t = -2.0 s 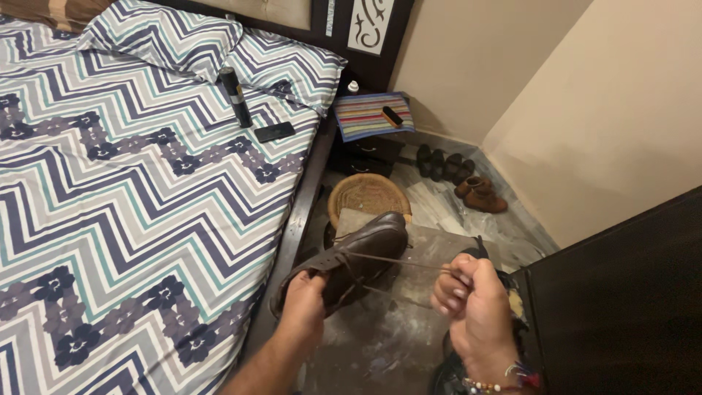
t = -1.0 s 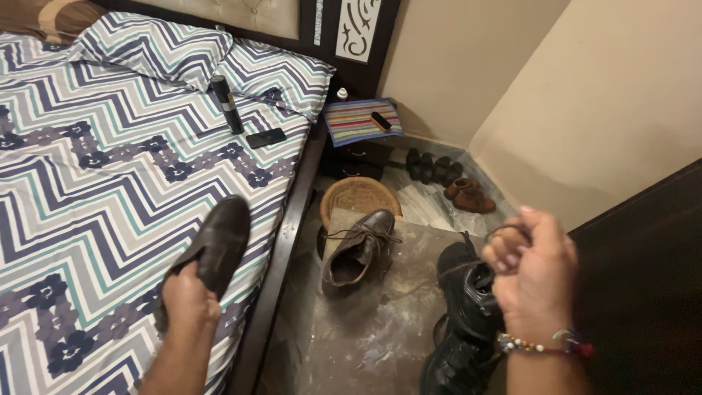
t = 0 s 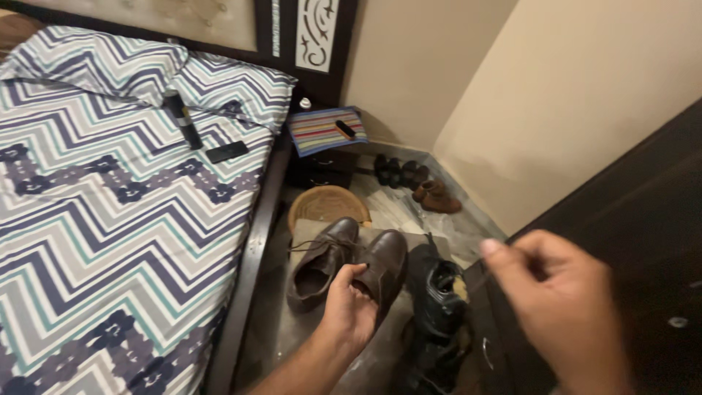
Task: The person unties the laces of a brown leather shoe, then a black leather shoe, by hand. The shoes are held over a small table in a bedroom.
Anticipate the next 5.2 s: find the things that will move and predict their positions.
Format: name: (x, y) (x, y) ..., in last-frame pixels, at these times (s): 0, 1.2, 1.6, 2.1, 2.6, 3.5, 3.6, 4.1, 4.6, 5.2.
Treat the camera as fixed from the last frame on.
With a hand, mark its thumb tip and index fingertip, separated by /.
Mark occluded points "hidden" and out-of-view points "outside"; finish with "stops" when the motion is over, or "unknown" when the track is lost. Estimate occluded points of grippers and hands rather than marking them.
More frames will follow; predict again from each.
brown leather shoe: (378, 274) (365, 267) (365, 267) (365, 267) (365, 267) (365, 267) (365, 267) (365, 267) (365, 267) hidden
brown shoelace: (487, 274) (437, 275) (391, 270) (347, 265) (346, 269) (360, 303) (360, 303) (360, 303) hidden hidden
black leather shoe: (437, 291) (437, 291) (437, 291) (437, 291) (437, 291) (437, 291) (437, 291) (434, 280) (445, 243) (417, 275)
black shoelace: (435, 258) (435, 258) (435, 258) (435, 258) (435, 258) (435, 258) (435, 258) (439, 259) (456, 201) (430, 229)
left hand: (363, 265)/(387, 257) (384, 287)/(391, 298) (380, 242)/(379, 251) (339, 241)/(337, 241) (322, 260)/(321, 257) (329, 264)/(328, 261) (333, 264)/(333, 261) (365, 281)/(364, 275) (409, 242)/(420, 242) (398, 240)/(414, 244)
right hand: (497, 250)/(508, 277) (468, 223)/(473, 238) (399, 261)/(389, 278) (371, 278)/(373, 290) (361, 283)/(363, 295) (384, 302)/(406, 288) (415, 298)/(433, 283) (434, 303)/(451, 289) (465, 298)/(480, 275) (456, 304)/(449, 287)

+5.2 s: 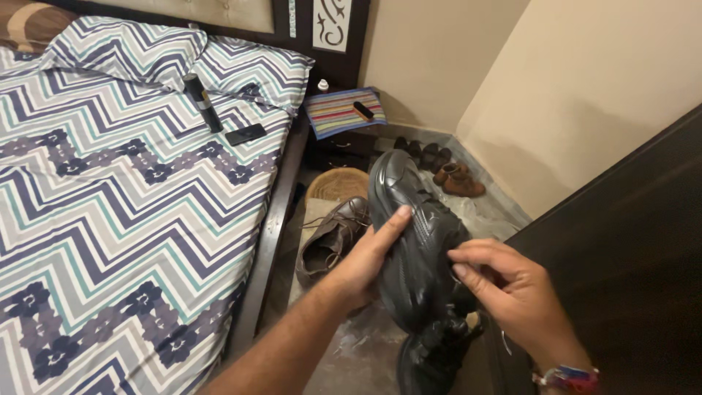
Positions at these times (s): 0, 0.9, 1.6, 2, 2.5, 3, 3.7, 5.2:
black leather shoe: (417, 241) (377, 256) (381, 232) (360, 225) (348, 225) (358, 246) (349, 246) (374, 254)
black shoelace: (435, 201) (398, 214) (381, 228) (371, 236) (363, 235) (381, 273) (354, 257) (380, 265)
left hand: (401, 209)/(419, 216) (351, 221)/(386, 255) (391, 256)/(399, 268) (330, 239)/(373, 254) (340, 250)/(373, 243) (355, 279)/(371, 271) (343, 274)/(359, 269) (362, 271)/(370, 281)
right hand: (458, 273)/(452, 257) (438, 251)/(441, 255) (404, 244)/(419, 252) (358, 286)/(372, 270) (376, 256)/(382, 241) (401, 261)/(404, 273) (361, 276)/(367, 268) (396, 270)/(397, 294)

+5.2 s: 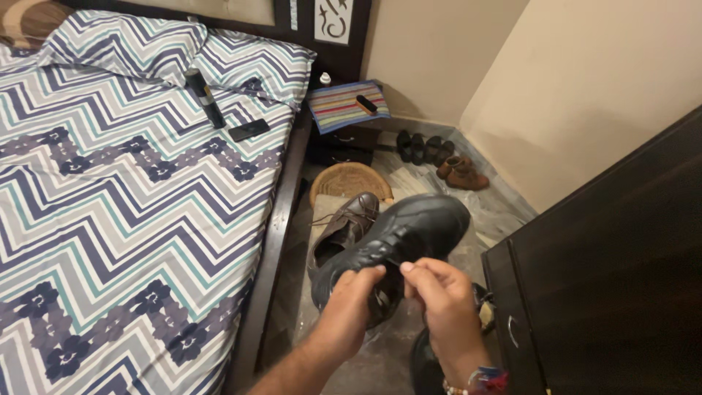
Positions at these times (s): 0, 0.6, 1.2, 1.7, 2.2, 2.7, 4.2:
black leather shoe: (389, 252) (390, 261) (383, 260) (374, 261) (377, 257) (379, 261) (372, 260)
black shoelace: (393, 262) (390, 280) (388, 275) (386, 283) (378, 275) (401, 289) (373, 267)
left hand: (373, 269)/(381, 279) (365, 286)/(384, 276) (353, 289)/(372, 277) (348, 295)/(359, 277) (344, 289)/(364, 268) (347, 291)/(358, 280) (360, 284)/(374, 283)
right hand: (409, 267)/(410, 292) (404, 279)/(401, 280) (380, 300)/(406, 278) (385, 311)/(408, 274) (390, 291)/(394, 274) (425, 271)/(424, 278) (382, 277)/(387, 274)

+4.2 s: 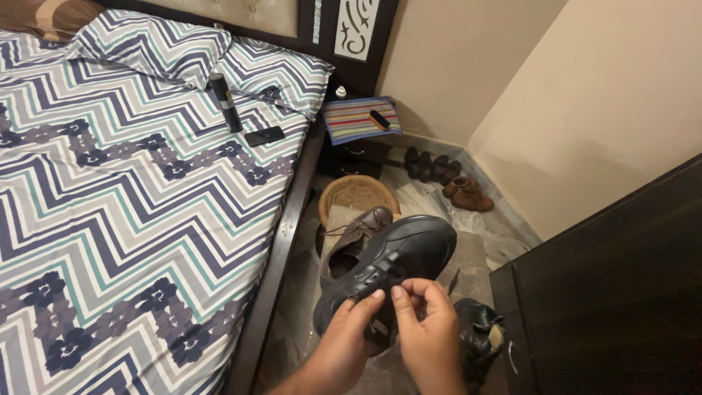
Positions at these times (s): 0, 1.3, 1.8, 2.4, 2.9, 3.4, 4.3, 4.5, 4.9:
black leather shoe: (386, 272) (383, 279) (327, 272) (380, 259) (395, 263) (385, 269) (385, 275) (381, 280) (372, 271)
black shoelace: (387, 279) (370, 292) (393, 280) (380, 270) (383, 281) (381, 290) (380, 287) (433, 280) (455, 264)
left hand: (373, 294)/(386, 295) (308, 255)/(373, 261) (252, 246)/(327, 243) (343, 273)/(363, 257) (370, 292)/(371, 276) (375, 301)/(379, 287) (361, 283)/(386, 286) (347, 282)/(370, 282) (335, 280)/(359, 277)
right hand: (396, 289)/(401, 287) (396, 321)/(398, 323) (534, 261)/(529, 298) (411, 282)/(403, 257) (401, 306)/(399, 287) (392, 301)/(398, 298) (395, 298)/(398, 284) (457, 276)/(444, 280) (474, 264)/(479, 260)

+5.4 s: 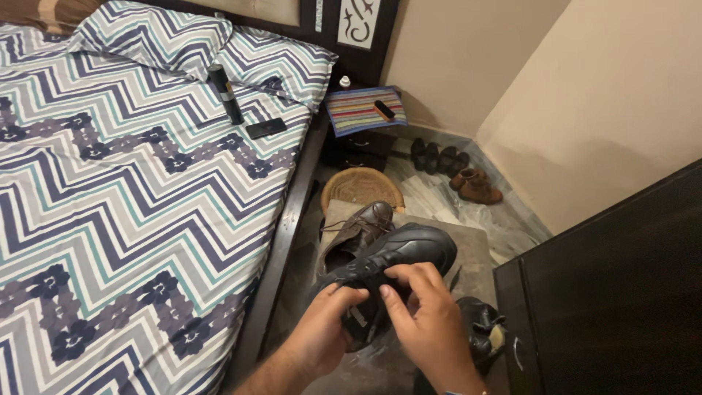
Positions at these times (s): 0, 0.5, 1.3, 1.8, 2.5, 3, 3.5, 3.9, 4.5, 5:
black leather shoe: (382, 269) (375, 273) (370, 282) (369, 295) (368, 283) (375, 274) (381, 274) (344, 267) (243, 237) (306, 228)
black shoelace: (375, 276) (373, 282) (378, 294) (383, 309) (367, 291) (385, 286) (394, 280) (381, 284) (357, 263) (319, 233)
left hand: (361, 291)/(368, 281) (364, 289)/(368, 286) (369, 307)/(371, 309) (375, 324)/(383, 324) (359, 301)/(364, 302) (371, 276)/(385, 284) (367, 264)/(386, 286) (328, 255)/(343, 273) (245, 213)/(261, 217) (279, 225)/(305, 221)
right hand: (382, 287)/(390, 269) (381, 294)/(387, 280) (386, 304)/(389, 294) (400, 305)/(399, 308) (373, 310)/(376, 296) (393, 284)/(390, 292) (415, 288)/(402, 303) (424, 306)/(422, 328) (462, 306)/(458, 325) (409, 321)/(397, 313)

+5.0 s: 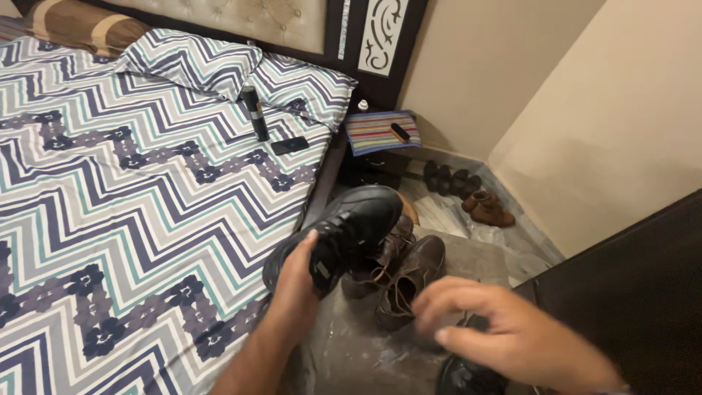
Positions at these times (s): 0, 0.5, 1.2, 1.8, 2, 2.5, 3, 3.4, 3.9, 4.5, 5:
black leather shoe: (335, 238) (385, 270) (398, 286) (398, 288) (395, 289) (399, 301) (390, 294) (386, 266) (369, 263) (342, 258) (305, 251)
black shoelace: (347, 244) (383, 276) (402, 301) (394, 296) (395, 297) (405, 309) (398, 302) (402, 271) (396, 285) (416, 277) (388, 286)
left hand: (311, 234)/(333, 233) (352, 274)/(380, 276) (380, 296)/(389, 298) (378, 297)/(390, 298) (381, 301)/(390, 303) (386, 291)/(383, 320) (364, 274)/(373, 299) (350, 254)/(369, 267) (340, 251)/(355, 263) (312, 246)/(329, 259) (271, 240)/(289, 241)
right hand: (442, 325)/(429, 319) (388, 296)/(393, 291) (417, 298)/(418, 316) (399, 309)/(405, 288) (403, 307)/(408, 287) (420, 307)/(412, 311) (410, 314)/(412, 334) (443, 277)/(427, 294) (423, 305)/(413, 326) (497, 292)/(465, 314) (530, 321)/(526, 329)

